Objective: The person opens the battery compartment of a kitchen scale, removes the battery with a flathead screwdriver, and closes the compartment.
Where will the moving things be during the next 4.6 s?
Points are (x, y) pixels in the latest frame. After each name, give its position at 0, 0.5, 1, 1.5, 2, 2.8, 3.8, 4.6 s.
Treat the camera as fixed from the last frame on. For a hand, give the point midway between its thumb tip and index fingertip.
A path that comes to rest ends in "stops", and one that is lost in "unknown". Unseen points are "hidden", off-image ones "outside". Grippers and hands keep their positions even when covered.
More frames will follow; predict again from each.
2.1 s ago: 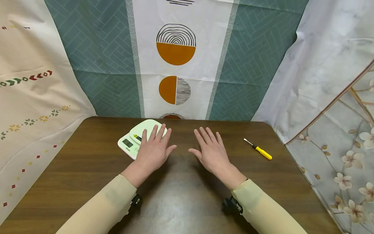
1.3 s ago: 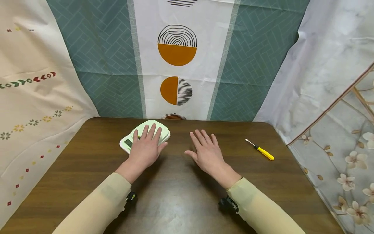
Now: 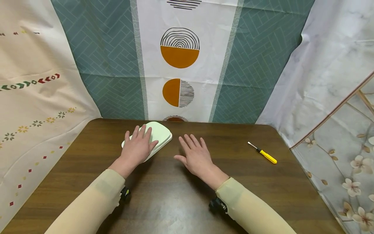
white digital kitchen scale: (150, 137) (150, 137) (150, 137) (150, 137) (150, 137) (146, 140) (150, 145) (155, 148)
left hand: (151, 136) (146, 135) (142, 134) (140, 133) (139, 133) (139, 134) (142, 138) (147, 141)
right hand: (176, 147) (172, 148) (170, 149) (167, 150) (163, 151) (157, 152) (160, 152) (166, 153)

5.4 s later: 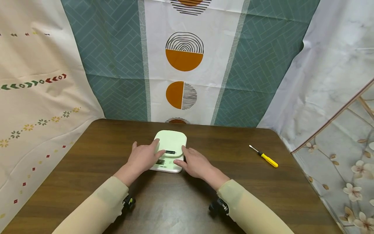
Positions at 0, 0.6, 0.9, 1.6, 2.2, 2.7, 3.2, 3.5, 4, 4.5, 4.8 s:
white digital kitchen scale: (169, 150) (175, 152) (178, 152) (186, 155) (187, 155) (187, 156) (187, 156) (187, 156) (187, 155) stops
left hand: (158, 147) (166, 150) (170, 152) (178, 154) (175, 151) (170, 146) (170, 148) (171, 151) (172, 150) (175, 149) (175, 148)
right hand: (177, 154) (183, 153) (187, 153) (195, 156) (197, 155) (201, 149) (199, 148) stops

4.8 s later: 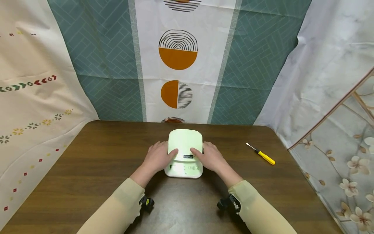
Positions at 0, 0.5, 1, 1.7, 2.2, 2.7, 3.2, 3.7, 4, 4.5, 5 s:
white digital kitchen scale: (185, 153) (186, 148) (186, 144) (187, 140) (188, 136) (189, 135) (189, 135) (189, 138) (189, 141) (189, 142) (189, 144)
left hand: (171, 148) (173, 146) (172, 137) (173, 135) (173, 133) (173, 134) (174, 133) (175, 139) (174, 141) (175, 142) (176, 147)
right hand: (193, 149) (195, 142) (196, 138) (199, 134) (200, 131) (202, 131) (205, 129) (203, 134) (200, 138) (198, 143) (198, 148)

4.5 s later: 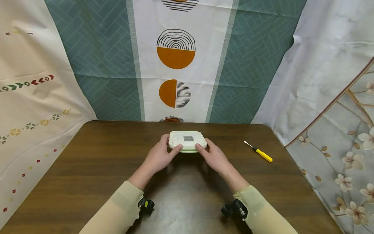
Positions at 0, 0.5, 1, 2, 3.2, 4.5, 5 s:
white digital kitchen scale: (188, 141) (188, 143) (188, 145) (187, 147) (187, 148) stops
white battery compartment cover: (180, 139) (180, 142) (180, 145) (180, 149) (182, 151) (185, 154) (185, 154)
left hand: (173, 141) (174, 146) (175, 152) (175, 155) (175, 159) (177, 164) (178, 157)
right hand: (196, 142) (197, 146) (197, 150) (196, 154) (204, 151) (199, 159) (198, 159)

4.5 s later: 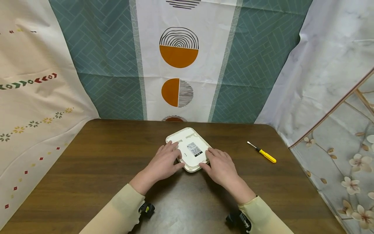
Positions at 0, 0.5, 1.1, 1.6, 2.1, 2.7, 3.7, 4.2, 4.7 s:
left hand: (179, 164) (180, 157) (175, 141) (174, 147) (172, 153) (169, 157) (171, 156) (177, 153) (179, 154)

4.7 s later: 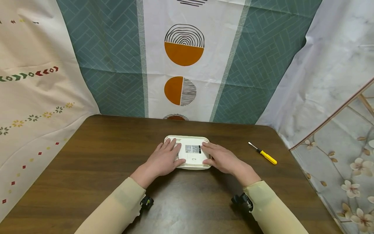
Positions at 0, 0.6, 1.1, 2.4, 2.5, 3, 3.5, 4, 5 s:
right hand: (201, 155) (198, 158) (193, 160) stops

